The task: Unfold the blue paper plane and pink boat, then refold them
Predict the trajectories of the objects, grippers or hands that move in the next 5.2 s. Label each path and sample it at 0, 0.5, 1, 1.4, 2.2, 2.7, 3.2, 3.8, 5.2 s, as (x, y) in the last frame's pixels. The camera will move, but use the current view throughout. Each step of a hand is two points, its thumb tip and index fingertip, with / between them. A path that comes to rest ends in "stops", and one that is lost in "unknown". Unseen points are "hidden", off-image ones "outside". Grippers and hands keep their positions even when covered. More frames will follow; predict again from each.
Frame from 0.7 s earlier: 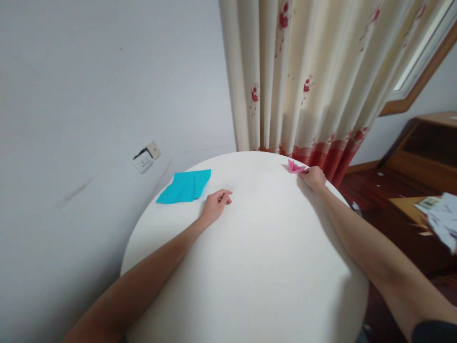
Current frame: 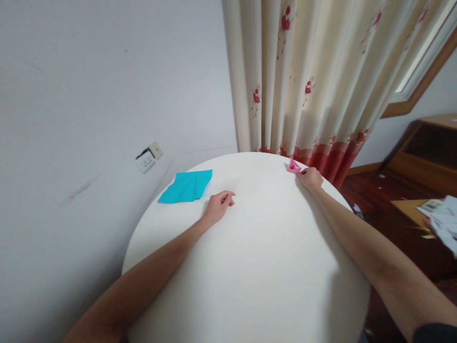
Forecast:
creased blue paper sheet: (187, 187) (187, 187) (187, 187) (186, 188) (194, 192) (244, 207) (254, 216) (250, 219) (264, 214)
left hand: (232, 195)/(235, 196) (232, 196)/(235, 198) (223, 195)/(226, 192) (206, 197)/(201, 185) (215, 192)/(217, 184) (241, 206)/(243, 198) (245, 214)/(246, 205) (239, 202)/(243, 198) (236, 202)/(241, 199)
right hand: (297, 173)/(300, 174) (292, 181)/(295, 183) (255, 202)/(262, 208) (256, 202)/(263, 207) (256, 196)/(259, 202) (264, 192)/(261, 185) (266, 190)/(268, 194) (260, 189)/(261, 192) (261, 193)/(257, 190)

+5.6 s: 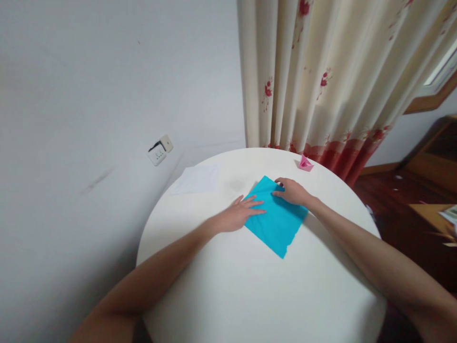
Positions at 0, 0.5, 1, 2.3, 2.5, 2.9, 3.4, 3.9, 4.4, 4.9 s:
creased blue paper sheet: (275, 215) (268, 206) (244, 224) (266, 218) (267, 219) (259, 224) (253, 224) (254, 226) (256, 225) (257, 224)
left hand: (250, 215)/(268, 213) (248, 205)/(254, 198) (224, 179)/(230, 181) (245, 203)/(244, 198) (245, 202)/(244, 197) (244, 201)/(243, 194) (240, 197)/(251, 191) (255, 210)/(259, 198) (267, 224)/(263, 203) (271, 235)/(260, 197)
right hand: (274, 194)/(274, 184) (273, 191)/(279, 196) (257, 198)/(244, 201) (267, 190)/(274, 198) (266, 187)/(267, 194) (259, 193)/(255, 202) (252, 226)/(239, 216) (268, 239)/(252, 225) (283, 245)/(267, 229) (272, 218)/(262, 207)

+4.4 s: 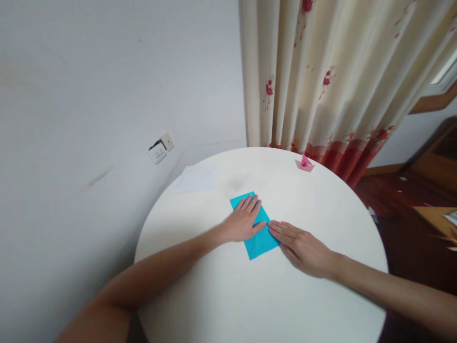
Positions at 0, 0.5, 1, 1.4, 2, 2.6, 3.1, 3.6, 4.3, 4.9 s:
creased blue paper sheet: (254, 226) (255, 224) (254, 224) (252, 218) (252, 223) (246, 219) stops
left hand: (265, 225)/(262, 203) (270, 236)/(259, 197) (267, 229)/(256, 200) (259, 215)/(252, 193) (255, 200)/(255, 188) (257, 213)/(256, 198) stops
right hand: (281, 247)/(265, 230) (271, 219)/(260, 208) (260, 196)/(251, 190) (261, 209)/(249, 198) (286, 262)/(267, 240) (267, 274)/(254, 245) (259, 200)/(255, 189) (263, 218)/(253, 202) (275, 260)/(258, 236) (260, 200)/(256, 187)

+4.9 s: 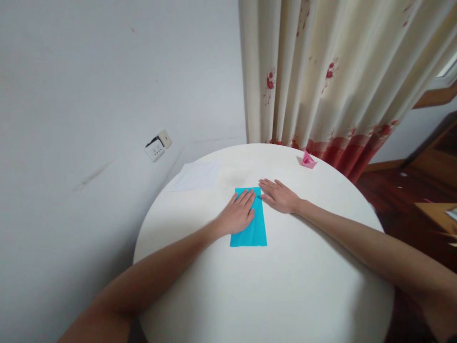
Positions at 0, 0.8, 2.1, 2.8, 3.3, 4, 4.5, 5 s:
right hand: (261, 197)/(257, 184) (258, 203)/(256, 189) (260, 201)/(259, 185) (259, 204)/(258, 187) (254, 216)/(250, 193) (255, 215)/(250, 195) (257, 207)/(256, 188) (258, 207)/(255, 190)

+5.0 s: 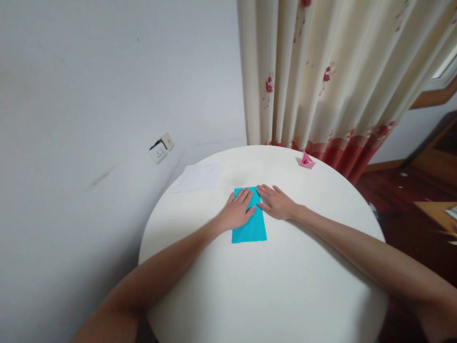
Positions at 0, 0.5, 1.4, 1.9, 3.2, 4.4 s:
creased blue paper sheet: (248, 214) (247, 214) (247, 213) (249, 217) (258, 229) (253, 218)
left hand: (255, 208)/(253, 193) (250, 203)/(252, 192) (233, 189)/(233, 185) (232, 179)/(236, 192) (257, 213)/(263, 198) (256, 209)/(257, 196)
right hand: (258, 206)/(255, 190) (255, 225)/(249, 196) (259, 223)/(250, 201) (258, 202)/(253, 196) (258, 198)/(258, 201) (260, 201)/(253, 187)

